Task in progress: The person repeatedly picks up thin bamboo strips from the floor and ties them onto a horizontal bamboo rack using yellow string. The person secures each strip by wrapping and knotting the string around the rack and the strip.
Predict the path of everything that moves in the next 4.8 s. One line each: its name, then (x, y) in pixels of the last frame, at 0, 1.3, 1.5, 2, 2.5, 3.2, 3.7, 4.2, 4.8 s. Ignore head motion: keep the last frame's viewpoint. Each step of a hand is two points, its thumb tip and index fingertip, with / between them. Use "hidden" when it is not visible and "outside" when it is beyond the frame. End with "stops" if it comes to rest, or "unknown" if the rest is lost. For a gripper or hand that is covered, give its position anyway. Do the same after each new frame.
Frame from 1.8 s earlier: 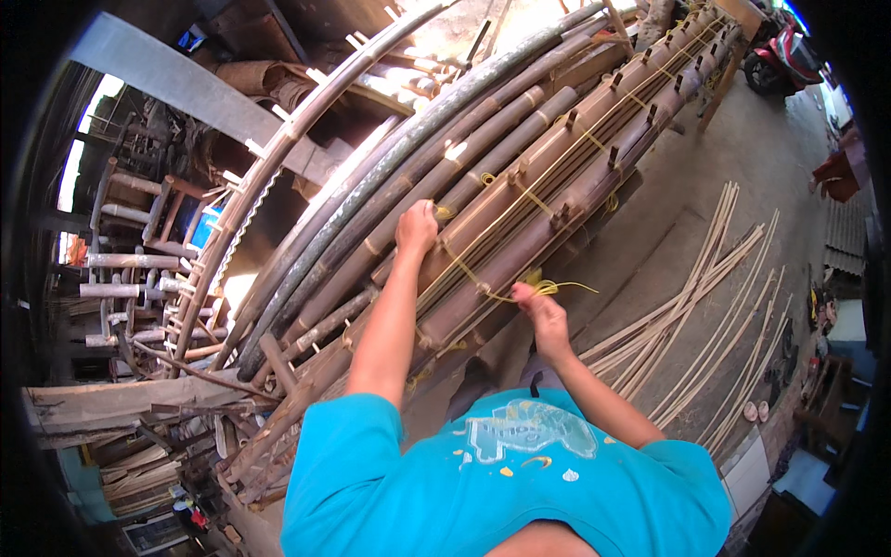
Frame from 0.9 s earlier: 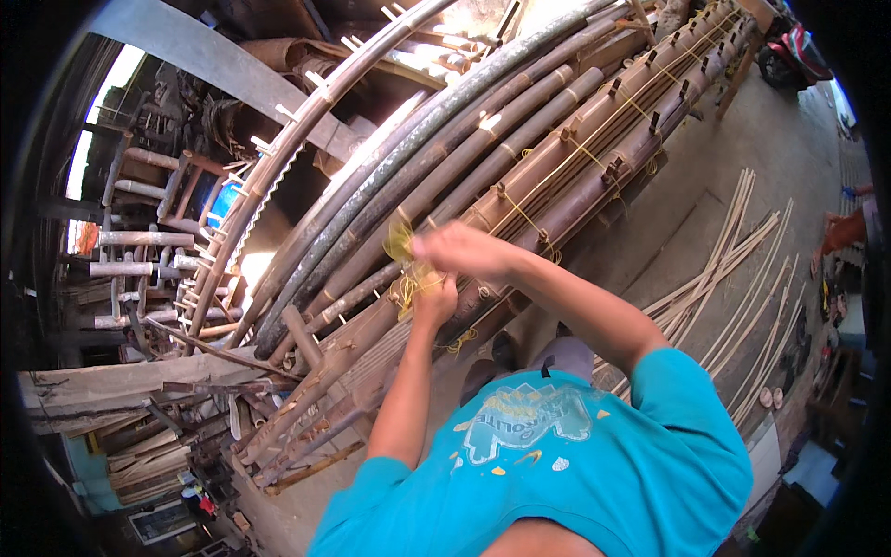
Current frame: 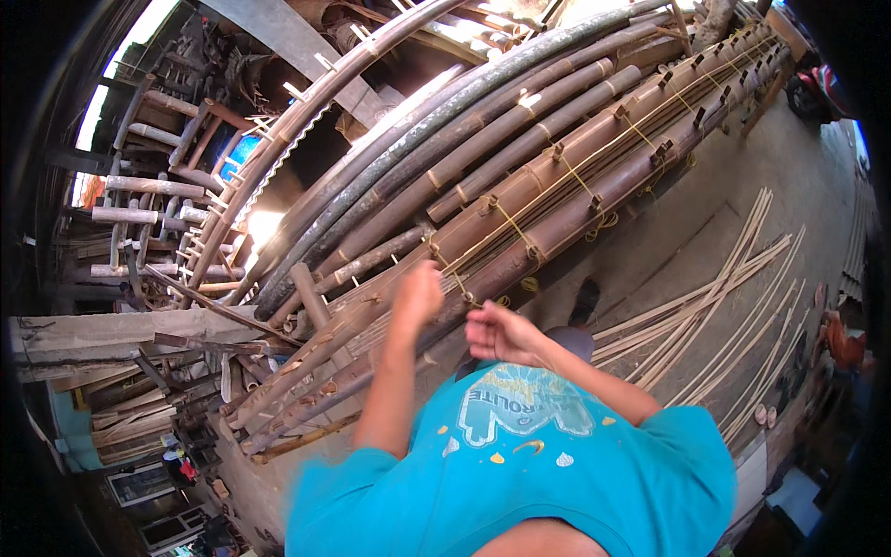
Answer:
pale bamboo strip: hidden hidden hidden hidden (694, 309) (836, 193) (768, 70) (710, 62) (770, 44)
yellow string 12: hidden (516, 295) (559, 309) hidden hidden hidden hidden hidden hidden
left hand: (437, 271)/(433, 269) (414, 216)/(405, 228) (473, 155)/(458, 146) (687, 326)/(689, 316) (689, 333)/(685, 324) (748, 222)/(740, 216) (706, 137)/(692, 143) (637, 97)/(620, 100) (773, 46)/(765, 37)
right hand: (486, 308)/(472, 318) (682, 287)/(670, 306) (711, 325)/(703, 335) (689, 296)/(681, 301) (680, 316)/(683, 322) (813, 210)/(816, 212) (747, 86)/(744, 86) (762, 137)/(754, 139) (802, 107)/(797, 107)

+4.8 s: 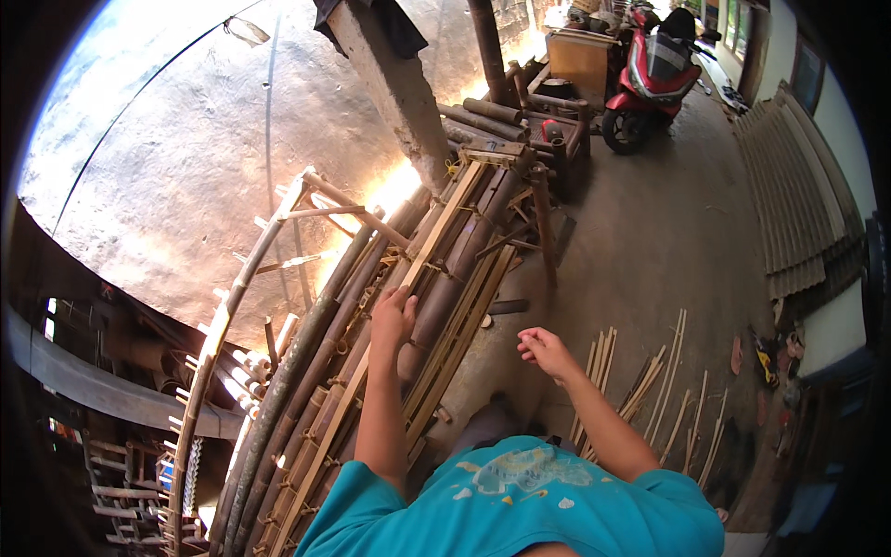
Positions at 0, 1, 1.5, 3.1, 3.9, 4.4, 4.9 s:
pale bamboo strip: (379, 338) (409, 291) (414, 271) (447, 228) (435, 250) (428, 262) (428, 262)
yellow string 1: hidden (457, 164) (457, 164) (457, 164) (459, 184) (496, 173) (483, 162)
left hand: (414, 298)/(403, 284) (443, 241)/(437, 239) (450, 230)/(444, 228) (423, 212)/(420, 222) (482, 177)/(477, 182) (455, 150)/(460, 155) (405, 200)/(391, 200)
right hand: (525, 338)/(520, 339) (486, 241)/(484, 247) (497, 238)/(496, 246) (507, 247)/(517, 252) (439, 178)/(443, 178) (517, 201)/(529, 209) (496, 233)/(492, 220)

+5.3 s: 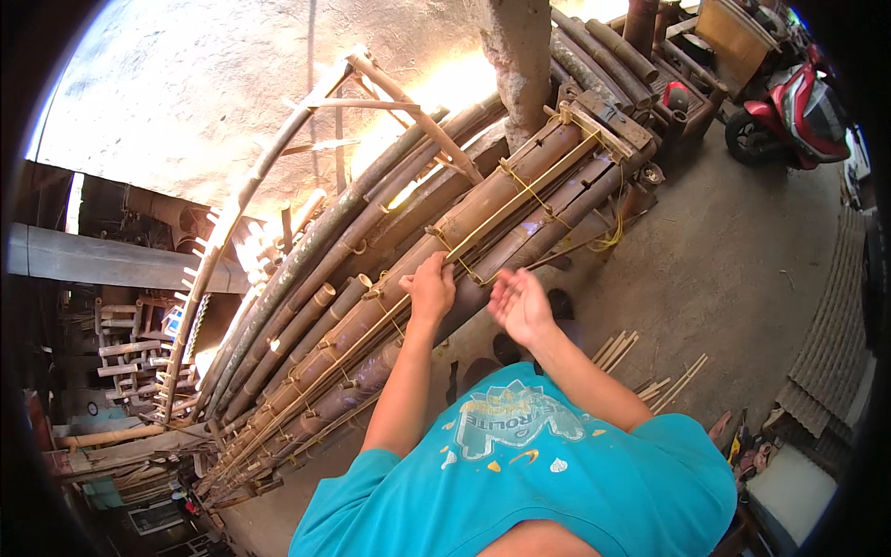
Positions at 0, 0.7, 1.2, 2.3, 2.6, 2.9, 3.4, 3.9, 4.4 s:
pale bamboo strip: (390, 316) (392, 313) (389, 315) (389, 315) (389, 315) (358, 342) (317, 377) (333, 365) (337, 354)
yellow string 5: hidden hidden hidden hidden hidden (342, 370) (302, 368) (335, 370) (335, 364)
left hand: (452, 268)/(447, 258) (449, 255)/(452, 258) (421, 215)/(419, 222) (363, 287)/(375, 288) (372, 252)/(376, 252) (339, 349)/(337, 340) (341, 351)/(350, 349) (318, 299)/(325, 296) (317, 387)/(315, 375)
right hand: (518, 274)/(501, 277) (466, 315)/(481, 320) (475, 329)/(475, 320) (398, 384)/(417, 386) (393, 398)/(395, 385) (396, 371)/(383, 373) (292, 356)/(305, 362) (360, 419)/(366, 412) (299, 400)/(295, 407)

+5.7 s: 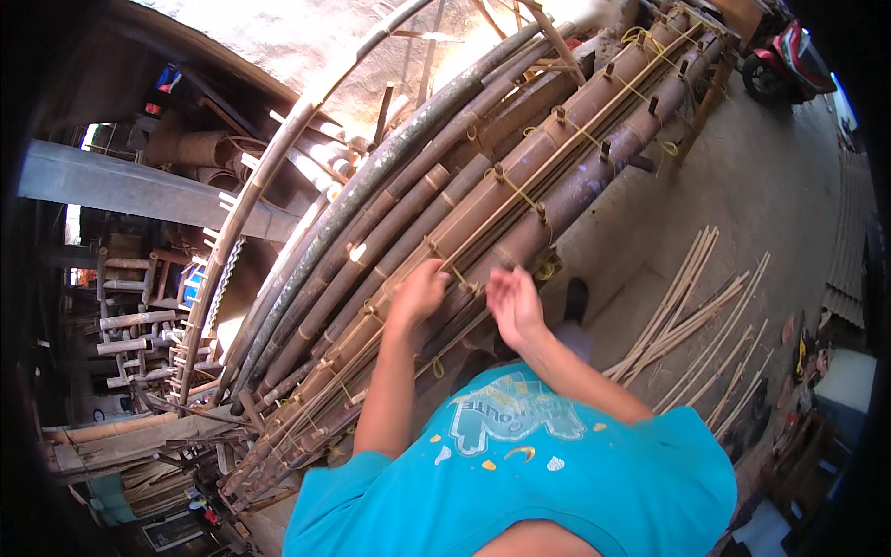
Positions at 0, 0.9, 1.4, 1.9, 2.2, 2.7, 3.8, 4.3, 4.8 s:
pale bamboo strip: (466, 244) (464, 253) (464, 253) (457, 253) (441, 275) (428, 282) (382, 335) (372, 338) (344, 368)
yellow string 7: (458, 276) (453, 253) (447, 268) stops
yellow string 8: hidden (397, 316) (397, 316) (356, 340) (392, 342) (395, 331) (379, 338) stops
yellow string 10: hidden hidden hidden hidden hidden hidden hidden (317, 418) (272, 422)
left hand: (446, 274)/(438, 263) (410, 194)/(424, 197) (370, 302)/(371, 297) (389, 318)/(388, 309) (384, 322)/(389, 319) (362, 266)/(367, 269) (339, 371)/(344, 367) (310, 332)/(312, 326) (318, 398)/(319, 389)
right hand: (514, 272)/(499, 275) (459, 335)/(477, 334) (432, 364)/(421, 373) (313, 319)/(341, 301) (382, 395)/(408, 392) (417, 395)/(426, 391) (365, 436)/(379, 432) (367, 442)/(361, 430) (269, 427)/(280, 417)

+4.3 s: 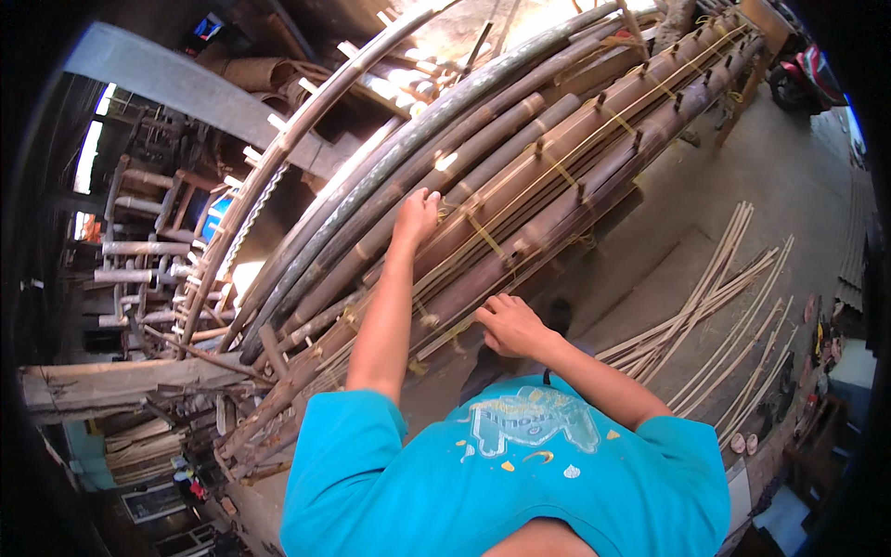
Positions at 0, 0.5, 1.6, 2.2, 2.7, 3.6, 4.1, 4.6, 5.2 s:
pale bamboo strip: (508, 209) (467, 243) (455, 260) (443, 266) (443, 268) (443, 268) (441, 275) (449, 267) (492, 208)
yellow string 10: (420, 306) (345, 316) (430, 286) stops
yellow string 11: hidden hidden (377, 328) (331, 307) (371, 330) stops
yellow string 12: hidden hidden hidden hidden hidden (332, 365) (329, 374) (327, 382) (346, 351)
left hand: (432, 194)/(428, 194) (418, 285)/(419, 276) (361, 270)/(358, 264) (370, 320)/(377, 315) (335, 263)/(343, 267) (303, 300)/(306, 290) (347, 367)/(345, 356) (339, 354)/(348, 356) (310, 280)/(310, 283)
right hand: (490, 339)/(482, 322) (350, 312)/(362, 305) (399, 393)/(399, 378) (322, 304)/(341, 311) (379, 388)/(398, 388) (374, 393)/(383, 385) (320, 374)/(316, 384) (315, 396)/(338, 398) (369, 415)/(367, 403)

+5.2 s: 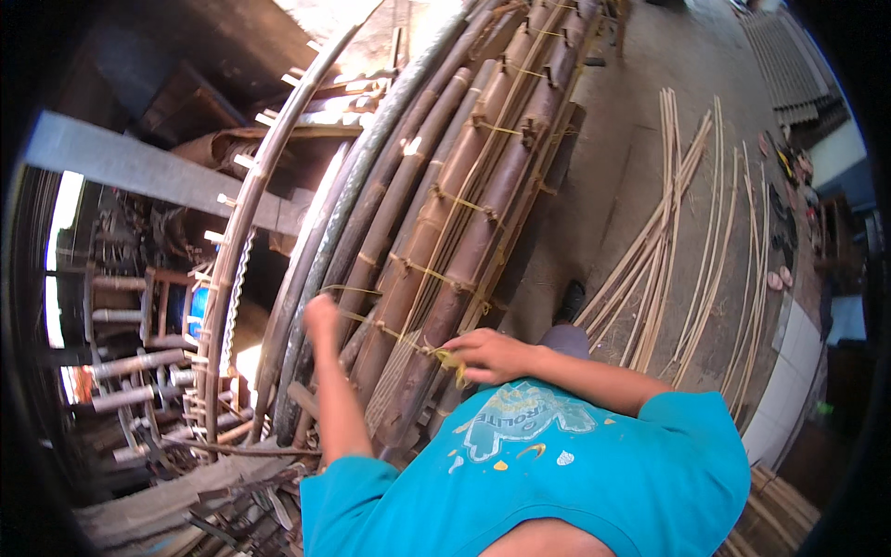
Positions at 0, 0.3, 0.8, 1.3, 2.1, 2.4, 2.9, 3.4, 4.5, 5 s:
dark bamboo strip: hidden hidden hidden hidden (672, 196) (664, 187) (689, 131) (712, 15) outside (552, 5)
yellow string 12: (401, 338) (361, 336) hidden hidden hidden hidden hidden hidden hidden hidden
left hand: (325, 297)/(326, 304) (236, 335)/(228, 344) (354, 230)/(341, 227) (553, 45)/(543, 40) (622, 154)/(605, 155) (604, 190)/(588, 185) (622, 164)/(610, 170) (624, 118)/(601, 133) (445, 132)/(401, 144) (363, 364)/(369, 369)
right hand: (468, 374)/(458, 365) (561, 222)/(562, 216) (565, 98)/(574, 91) (555, 74)/(550, 92) (630, 179)/(630, 182) (654, 228)/(658, 232) (679, 166)/(679, 167) outside outside outside

